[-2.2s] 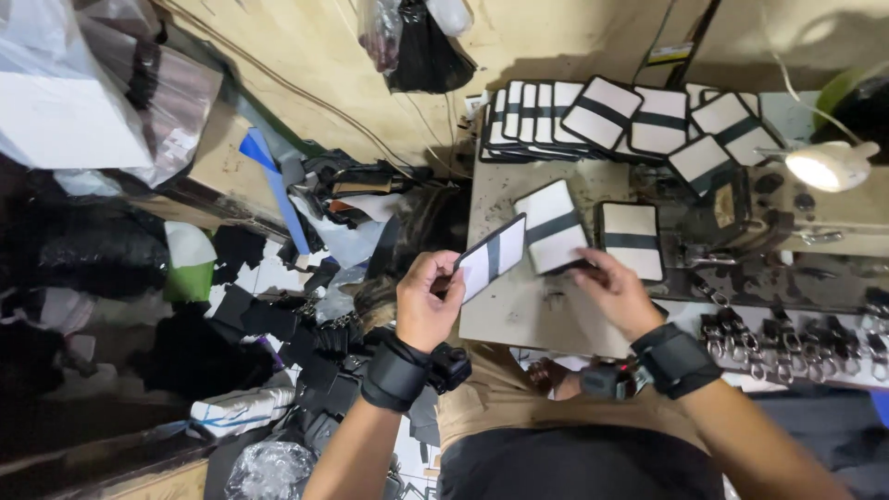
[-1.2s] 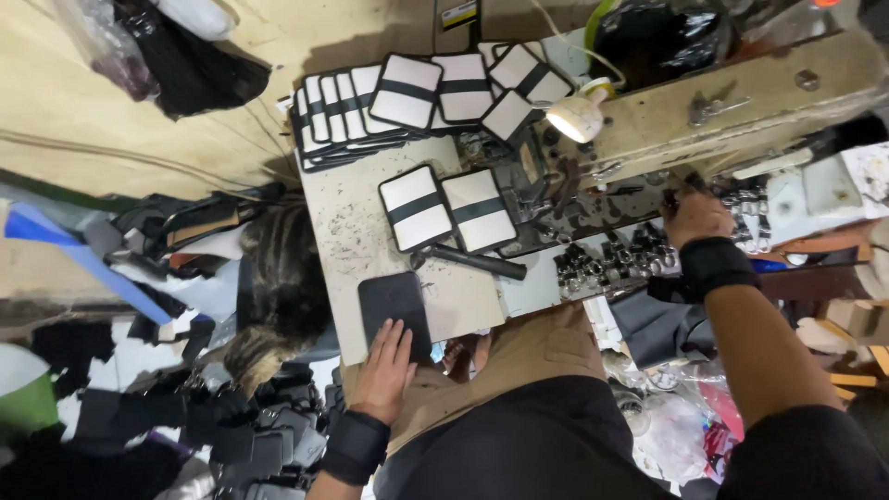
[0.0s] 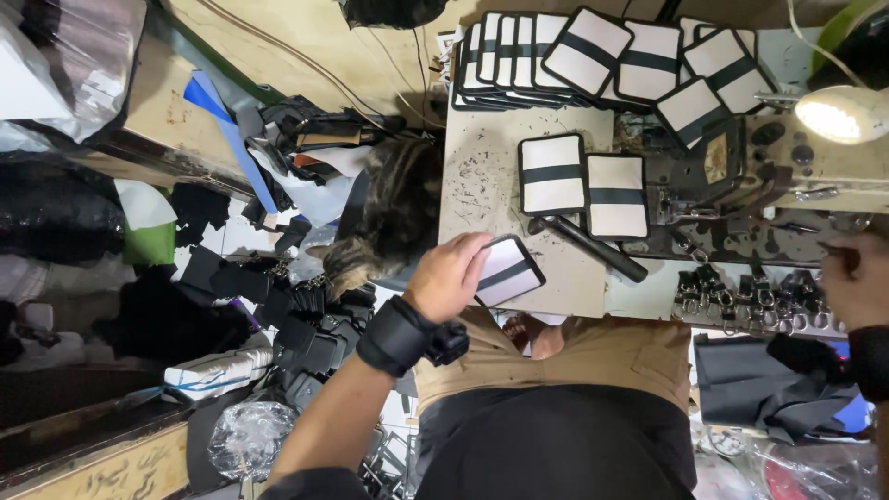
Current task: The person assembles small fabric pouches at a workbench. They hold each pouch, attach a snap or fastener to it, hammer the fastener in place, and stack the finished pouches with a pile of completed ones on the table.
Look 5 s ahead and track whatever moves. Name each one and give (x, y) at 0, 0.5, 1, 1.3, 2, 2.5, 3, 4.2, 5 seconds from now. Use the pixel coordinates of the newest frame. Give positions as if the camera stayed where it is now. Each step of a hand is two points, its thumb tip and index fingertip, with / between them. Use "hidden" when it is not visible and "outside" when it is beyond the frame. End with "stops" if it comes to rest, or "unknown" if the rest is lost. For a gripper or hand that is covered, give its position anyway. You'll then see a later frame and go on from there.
metal snap hook with black tab: (833, 251) (654, 287) (561, 264) (548, 252) (542, 244) stops
left hand: (484, 252)/(491, 238) (483, 255)/(492, 241) (501, 248)/(503, 231) (505, 280)/(512, 260) (507, 281)/(515, 258) (510, 280)/(516, 256) (510, 279)/(517, 255) (513, 280)/(527, 248) (504, 267)/(496, 215)
right hand: (835, 256)/(832, 239) (655, 298)/(647, 289) (562, 268)/(557, 257) (548, 251)/(545, 243) (536, 244)/(537, 235) (536, 242)/(536, 235) (536, 244)/(537, 236) stops

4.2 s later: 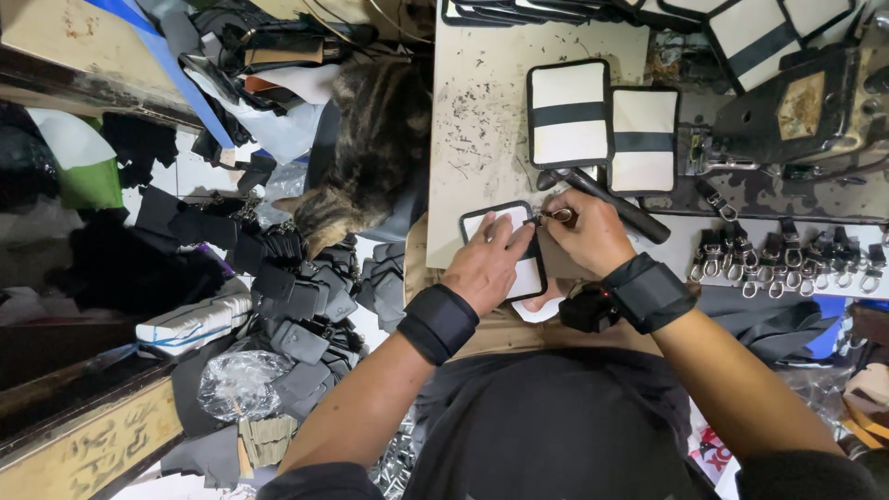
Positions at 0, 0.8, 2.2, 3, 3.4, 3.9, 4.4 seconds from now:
black and white pouch with stripe: (504, 253) (503, 251) (489, 213) stops
hammer with black handle: (607, 200) (607, 200) (607, 200) (593, 187) (592, 184) (548, 248) (541, 260)
metal snap hook with black tab: (550, 217) (549, 221) hidden (541, 234) (541, 232) hidden hidden
left hand: (516, 261)/(533, 225) (505, 243)/(498, 185) (497, 270)/(514, 245) (493, 264)/(521, 243) (501, 257)/(519, 241) (489, 254)/(499, 230) (489, 254)/(499, 233)
right hand: (547, 222)/(546, 207) (549, 226)/(546, 211) (539, 242)/(537, 239) (595, 209)/(601, 182) (600, 206)/(603, 179) (551, 262)/(561, 252) (542, 272)/(560, 264)

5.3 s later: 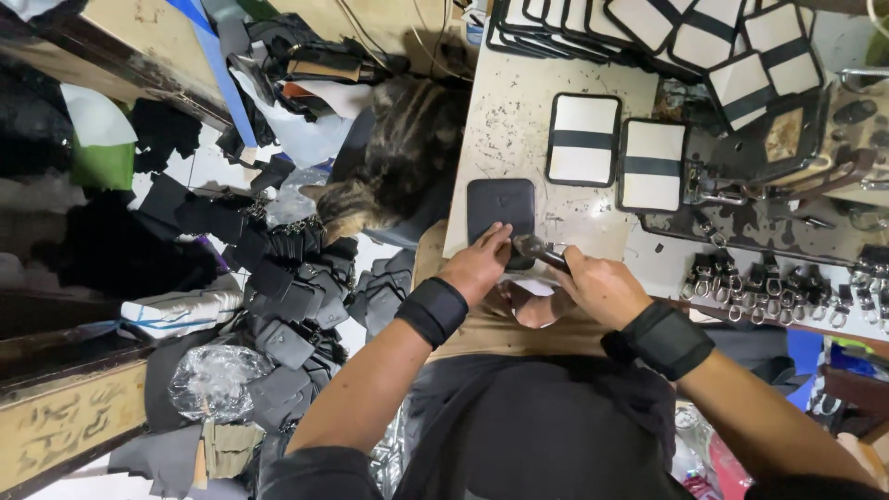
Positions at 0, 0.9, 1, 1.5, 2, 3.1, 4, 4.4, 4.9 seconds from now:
black and white pouch with stripe: (500, 222) (382, 279) hidden hidden hidden hidden hidden hidden hidden
black and white pouch with stripe: (653, 165) (653, 165) (653, 165) (653, 165) (665, 177) hidden (497, 242) (501, 249) (515, 243)
hammer with black handle: (557, 260) (598, 234) (602, 234) (599, 235) (618, 244) stops
metal snap hook with black tab: hidden hidden hidden hidden hidden hidden (877, 296) (873, 300) (702, 273)
left hand: (498, 261)/(511, 242) (342, 322)/(375, 292) (302, 341)/(327, 304) (367, 365)/(365, 363) (484, 280)/(458, 296) (589, 254)/(593, 201) (481, 270)/(493, 243) (507, 281)/(508, 251) (535, 270)/(524, 239)
right hand: (557, 280)/(571, 265) (608, 251)/(611, 232) (607, 249)/(610, 229) (604, 250)/(608, 228) (658, 230)/(662, 206) (666, 260)/(658, 237) (864, 310)/(875, 298) (872, 301)/(875, 296) (702, 282)/(712, 272)

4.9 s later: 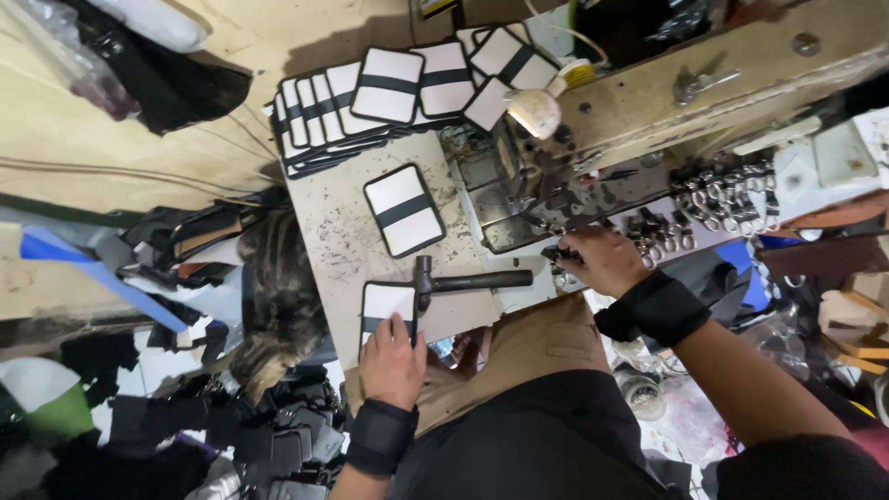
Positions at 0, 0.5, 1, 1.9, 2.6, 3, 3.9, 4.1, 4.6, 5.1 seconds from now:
black and white pouch with stripe: (388, 322) (380, 338) (398, 350) (391, 350) stops
metal snap hook with black tab: (558, 254) (513, 272) (457, 293) (419, 306) stops
left hand: (420, 333)/(395, 314) (411, 333)/(382, 320) (399, 343)/(376, 316) (401, 339)/(395, 321) (399, 338)/(393, 321) (398, 338)/(392, 320) (393, 339)/(392, 329) (388, 338)/(394, 325) stops
right hand: (561, 262)/(565, 248) (566, 246)/(564, 234) (467, 298)/(452, 289) (418, 310)/(411, 300) stops

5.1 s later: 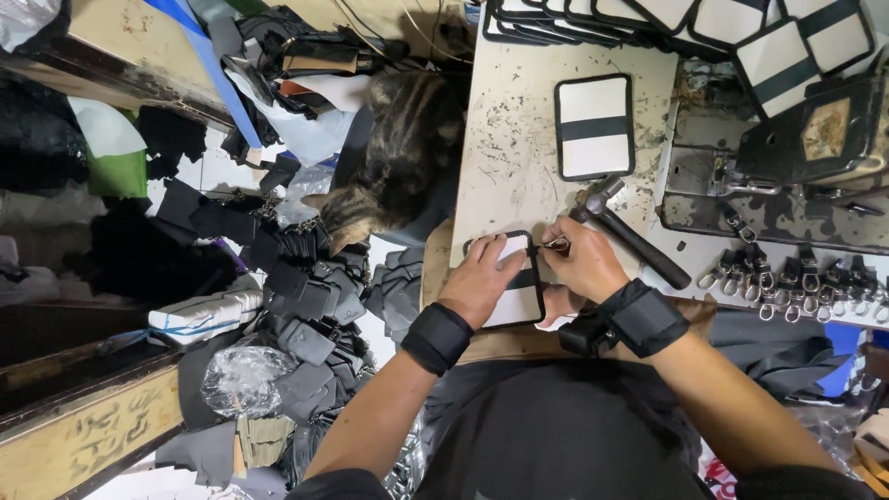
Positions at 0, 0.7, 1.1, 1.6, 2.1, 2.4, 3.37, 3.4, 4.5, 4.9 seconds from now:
black and white pouch with stripe: (504, 279) (504, 279) (505, 279) (505, 279) (504, 278) (503, 276) (500, 221) (500, 221) (503, 220) (505, 216)
hammer with black handle: (629, 239) (629, 239) (629, 239) (629, 239) (629, 239) (629, 239) (615, 223) (615, 222) (554, 255) (556, 265)
right hand: (542, 252)/(544, 238) (542, 253)/(541, 239) (542, 253)/(541, 239) (541, 254)/(538, 240) (540, 253)/(538, 240) (544, 253)/(540, 237) (609, 244)/(619, 213) (611, 244)/(624, 212) (551, 273)/(566, 263) (550, 279)/(568, 266)

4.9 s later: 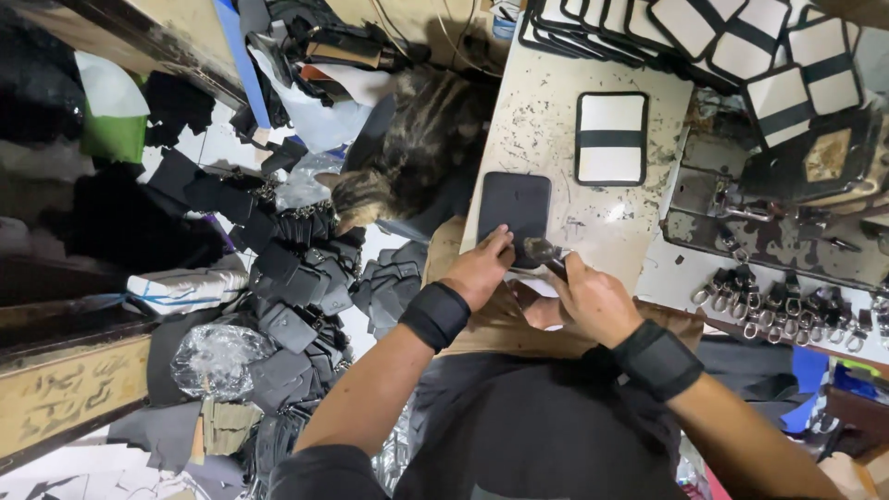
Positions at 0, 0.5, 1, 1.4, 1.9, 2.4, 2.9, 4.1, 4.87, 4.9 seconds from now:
black and white pouch with stripe: (611, 139) (611, 139) (611, 139) (611, 139) (611, 139) (611, 139) (611, 139) (598, 164) (533, 223) (533, 225)
black and white pouch with stripe: (513, 219) (510, 219) (508, 222) (489, 240) (341, 324) hidden hidden hidden hidden hidden
hammer with black handle: (560, 269) (560, 269) (619, 245) (631, 246) (636, 254) (627, 256) (618, 264) (642, 273) stops
metal snap hook with black tab: hidden hidden (557, 252) (534, 286) hidden hidden hidden hidden hidden hidden
left hand: (502, 262)/(511, 250) (504, 264)/(509, 249) (499, 263)/(510, 247) (452, 277)/(472, 256) (331, 373)/(336, 345) (473, 262)/(476, 239) (553, 204)/(549, 178) (551, 172)/(551, 154) (493, 213)/(488, 202) (494, 214)/(488, 201)
right hand: (552, 284)/(570, 273) (553, 284)/(569, 267) (621, 261)/(627, 241) (630, 266)/(636, 237) (628, 261)/(636, 237) (633, 281)/(640, 255) (626, 257)/(634, 229) (740, 293)/(740, 284) (872, 322)/(874, 336) (865, 319)/(871, 336)

